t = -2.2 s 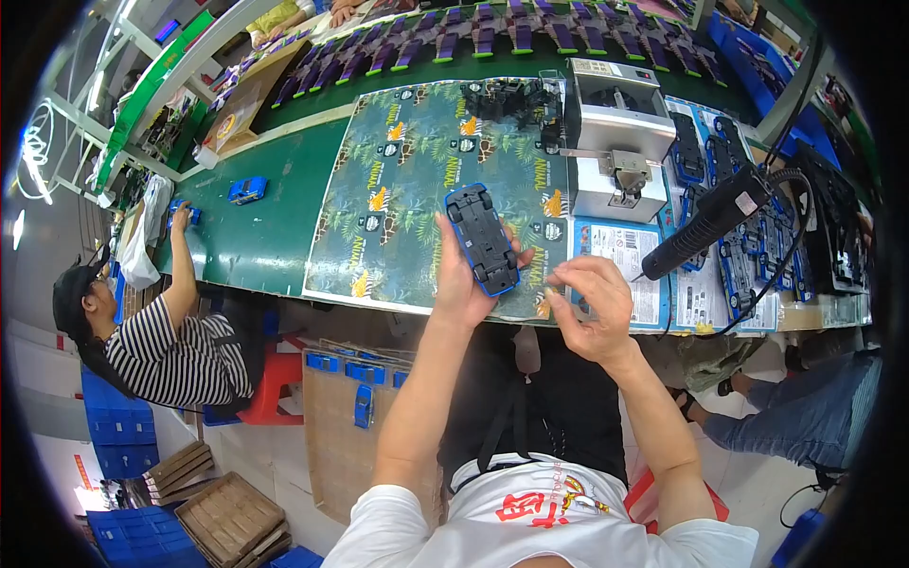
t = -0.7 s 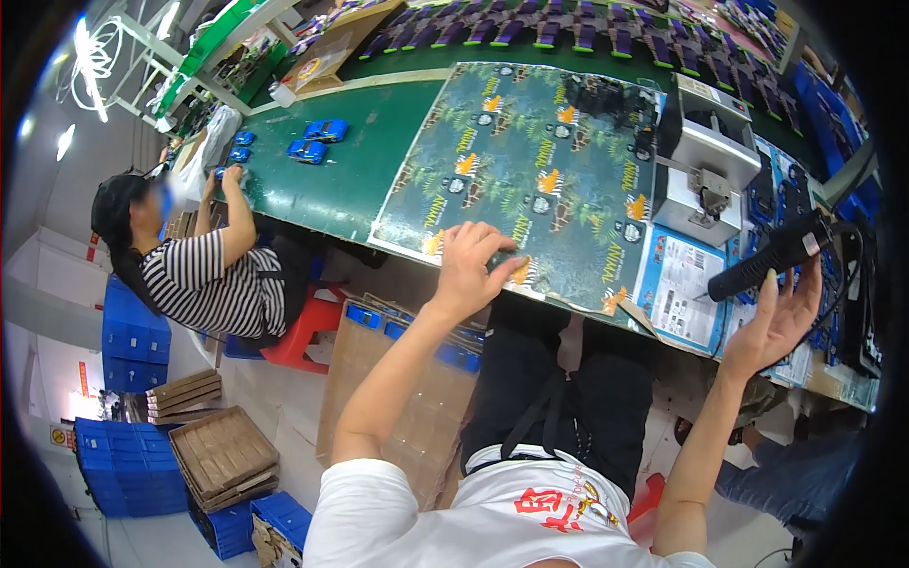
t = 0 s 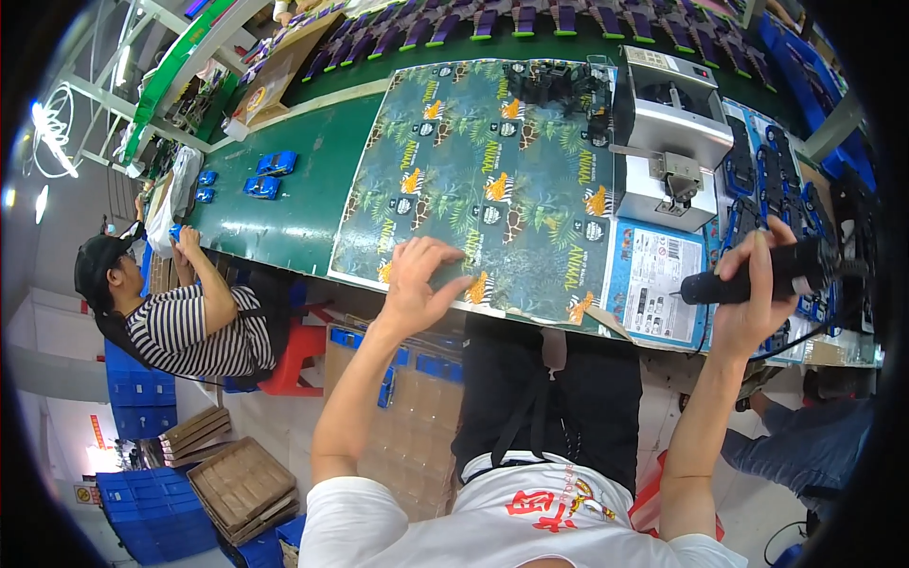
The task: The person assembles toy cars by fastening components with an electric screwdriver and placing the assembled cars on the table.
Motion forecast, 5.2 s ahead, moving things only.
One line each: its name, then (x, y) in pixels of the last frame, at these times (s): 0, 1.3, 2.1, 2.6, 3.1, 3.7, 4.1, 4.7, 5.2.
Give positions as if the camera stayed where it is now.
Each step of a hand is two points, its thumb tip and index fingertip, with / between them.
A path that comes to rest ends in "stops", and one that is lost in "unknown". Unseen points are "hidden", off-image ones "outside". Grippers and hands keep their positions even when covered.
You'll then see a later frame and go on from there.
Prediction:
black electric screwdriver: (760, 274) (745, 311) (744, 319) (738, 313) (732, 307) (725, 301) (740, 306) stops
blue toy car: (261, 186) (254, 193) (442, 297) (450, 387) (446, 390) (453, 396) (437, 387) (453, 264) (225, 209)
left hand: (463, 276)/(459, 261) (263, 215)/(245, 187) (395, 264)/(463, 262) (414, 370)/(471, 368) (420, 371)/(475, 369) (429, 380)/(486, 378) (410, 370)/(481, 364) (531, 283)/(526, 214) (391, 283)/(346, 235)
right hand: (756, 246)/(769, 215) (734, 293)/(749, 266) (717, 290)/(738, 267) unknown

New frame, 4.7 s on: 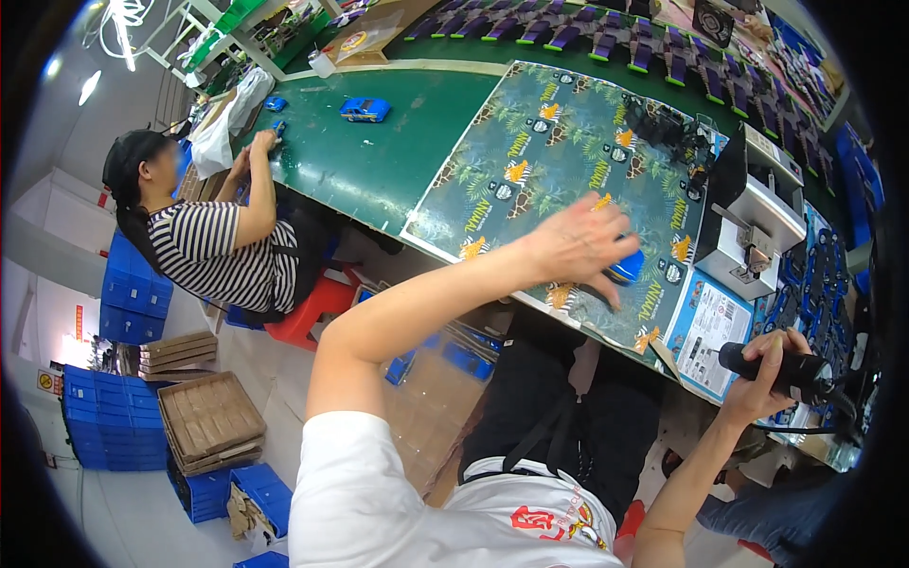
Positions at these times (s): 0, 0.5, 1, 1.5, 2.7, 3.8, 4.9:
black electric screwdriver: (781, 369) (779, 364) (803, 434) (804, 505) (830, 241) (816, 323) (793, 348)
blue toy car: (619, 260) (356, 117) stops
blue toy car: hidden hidden hidden (782, 311) (658, 295) (669, 317) (669, 327)
left hand: (608, 301)/(623, 236) (466, 261)/(439, 199) (687, 366)/(697, 344) (787, 325)/(780, 281) (666, 277)/(671, 272) (688, 302)/(690, 289) (690, 319)/(694, 300)
right hand: (773, 342)/(789, 327) (766, 337)/(785, 321) (771, 440)/(787, 406) (774, 517)/(792, 481) (797, 199)/(799, 221) (804, 285)/(808, 281) (775, 311)/(777, 315)

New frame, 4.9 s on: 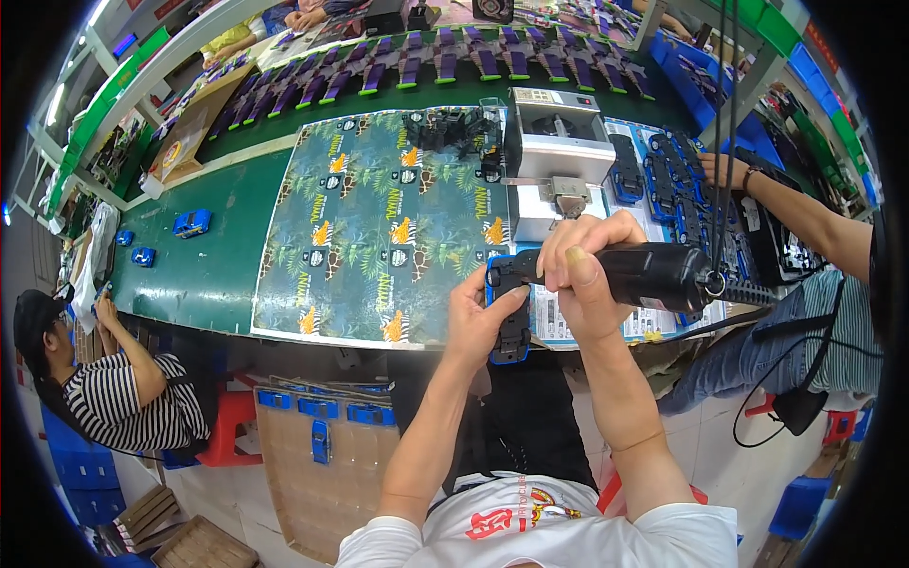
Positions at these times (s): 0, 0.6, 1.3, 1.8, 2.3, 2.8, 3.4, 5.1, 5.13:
black electric screwdriver: (618, 274) (655, 173) (634, 275) (606, 280) (617, 297) (670, 320) (663, 303) (763, 373) (760, 371)
blue toy car: (508, 310) (484, 287) (488, 284) (486, 280) (489, 285) (471, 241) (455, 254) (153, 238) (153, 238)
blue toy car: (681, 288) (681, 288) (681, 288) hidden hidden hidden hidden (585, 307) (560, 307)
left hand: (525, 292)/(522, 273) (488, 283)/(480, 247) (498, 277)/(487, 249) (497, 276)/(488, 252) (495, 276)/(489, 252) (502, 241)/(490, 223) (468, 294)/(471, 228) (574, 271)/(582, 268) (535, 270)/(558, 272)
right hand: (570, 255)/(585, 253) (609, 142)/(617, 156) (603, 268)/(604, 265) (541, 297)/(565, 290) (552, 310)/(572, 301) (677, 326)/(660, 302) (658, 291)/(654, 285) (747, 395)/(743, 363) (747, 390)/(741, 360)

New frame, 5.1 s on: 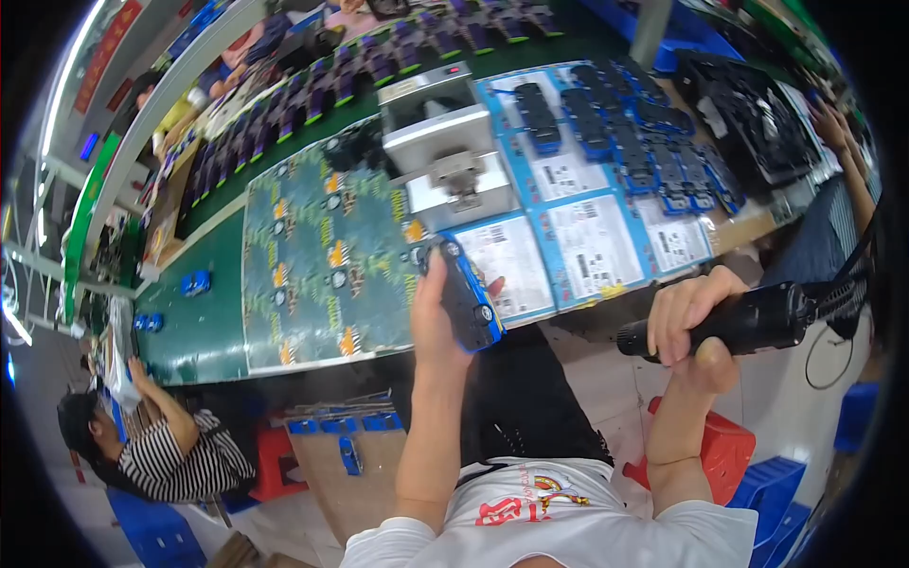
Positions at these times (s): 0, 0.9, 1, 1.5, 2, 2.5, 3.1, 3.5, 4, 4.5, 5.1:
black electric screwdriver: (724, 324) (571, 259) (559, 260) (545, 222) (512, 248) (519, 258) (526, 257) (523, 211) (536, 210) stops
blue toy car: (462, 294) (344, 329) (346, 325) (371, 315) (351, 285) (362, 301) (357, 305) (369, 321) (383, 346) (431, 391) (462, 405)
left hand: (446, 259)/(474, 253) (433, 313)/(433, 304) (435, 312)/(436, 305) (444, 298)/(447, 297) (478, 280)/(452, 268) (471, 293)/(452, 275) (479, 306)/(461, 276) (436, 290)/(439, 277) (417, 327)/(433, 318) (480, 398)/(473, 380) (508, 436)/(494, 406)
right hand: (702, 356)/(696, 312) (546, 270)/(550, 236) (529, 272)/(536, 238) (485, 233)/(510, 202) (437, 304)/(521, 177) (456, 294)/(468, 220) (456, 287)/(468, 233) (458, 254)/(480, 195) (477, 386)/(485, 352) (491, 410)/(493, 373) (487, 416)/(482, 393)

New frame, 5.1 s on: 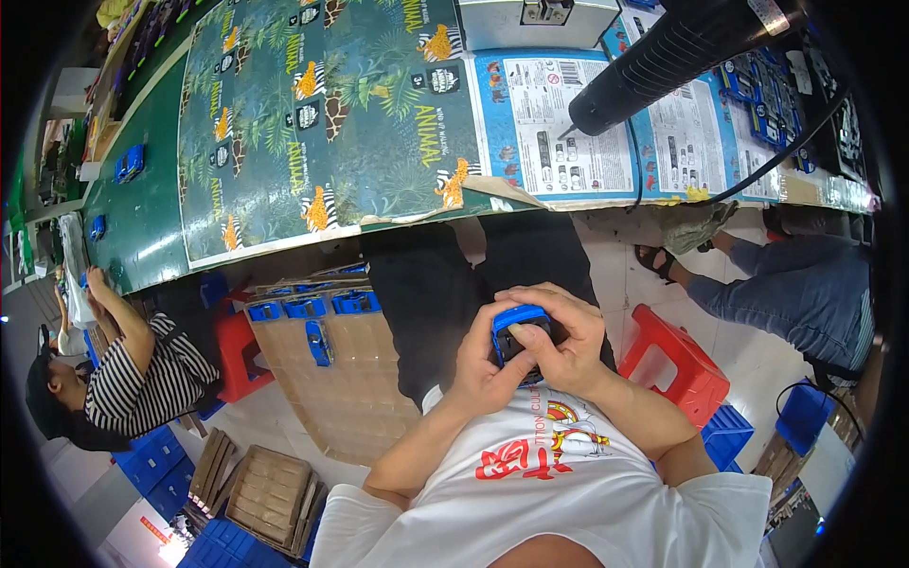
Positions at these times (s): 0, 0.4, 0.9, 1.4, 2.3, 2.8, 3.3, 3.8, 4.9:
blue toy car: (523, 338) (513, 329) (525, 336) (511, 315) (527, 329) (530, 344) (527, 341) (521, 330) (467, 144)
left hand: (535, 352)/(521, 310) (530, 338)/(516, 298) (539, 350)/(528, 311) (528, 321)/(518, 293) (541, 338)/(532, 302) (541, 359)/(537, 324) (539, 335)/(536, 303) (533, 310)/(533, 291) (470, 89)/(474, 85)
right hand: (519, 328)/(513, 295) (508, 319)/(506, 286) (518, 331)/(521, 294) (493, 322)/(513, 265) (520, 323)/(517, 294) (522, 344)/(524, 314) (528, 308)/(523, 295) (611, 266)/(584, 262) unknown

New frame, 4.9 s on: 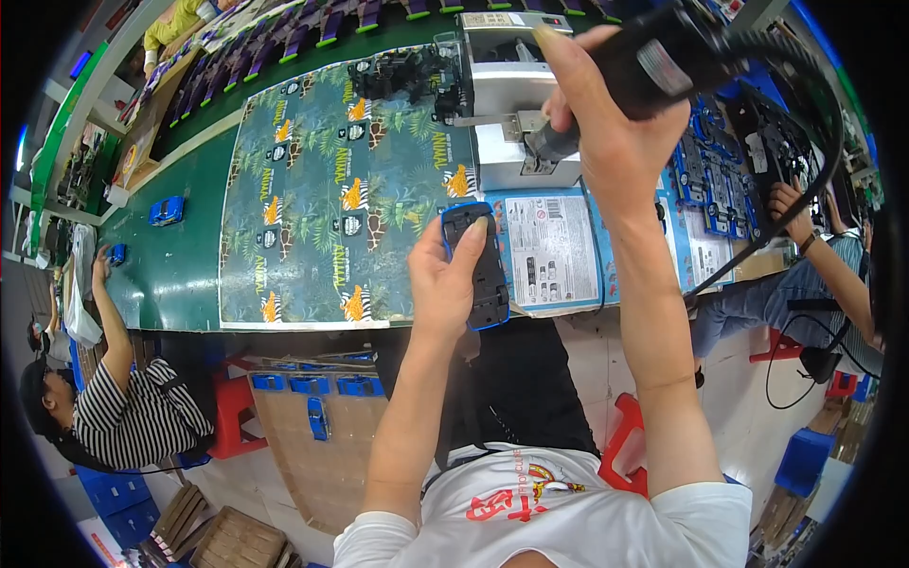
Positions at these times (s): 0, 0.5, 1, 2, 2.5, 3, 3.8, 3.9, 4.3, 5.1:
black electric screwdriver: (635, 80) (661, 135) (624, 169) (610, 191) (695, 143) (679, 158) (682, 179) (685, 179) (667, 187) (627, 177)
left hand: (480, 226)/(483, 220) (487, 225)/(489, 216) (491, 227)/(492, 216) (491, 250)/(491, 228) (426, 230)/(466, 220) (442, 237)/(461, 208) (436, 237)/(462, 211) (445, 242)/(461, 209) (438, 232)/(464, 211) (492, 260)/(483, 224)
right hand: (543, 49)/(558, 60) (612, 85)/(603, 92) (541, 147)/(556, 133) (514, 197)/(544, 181) (669, 106)/(662, 104) (654, 126)/(647, 125) (650, 146)/(644, 149) (653, 149)/(648, 151) (633, 167)/(628, 160) (579, 198)/(603, 151)

